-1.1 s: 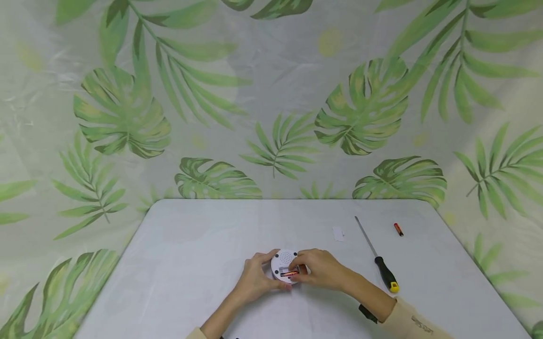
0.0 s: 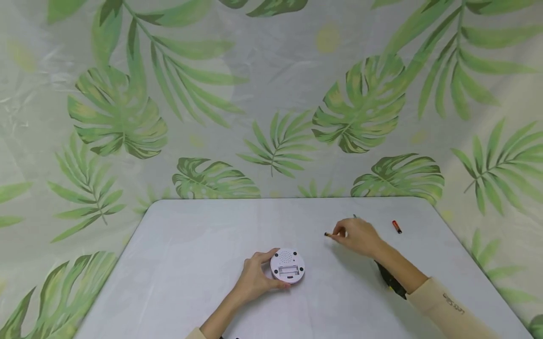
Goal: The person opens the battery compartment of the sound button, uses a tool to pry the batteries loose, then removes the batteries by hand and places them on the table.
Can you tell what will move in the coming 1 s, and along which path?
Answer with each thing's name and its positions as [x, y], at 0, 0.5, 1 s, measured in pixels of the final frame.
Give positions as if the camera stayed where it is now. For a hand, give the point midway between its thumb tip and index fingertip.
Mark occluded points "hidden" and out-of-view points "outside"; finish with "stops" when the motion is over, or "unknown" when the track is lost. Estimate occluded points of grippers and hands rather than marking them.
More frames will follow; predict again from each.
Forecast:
red and black battery: [332, 235] [406, 219] [404, 226]
right hand: [337, 237] [407, 220] [406, 230]

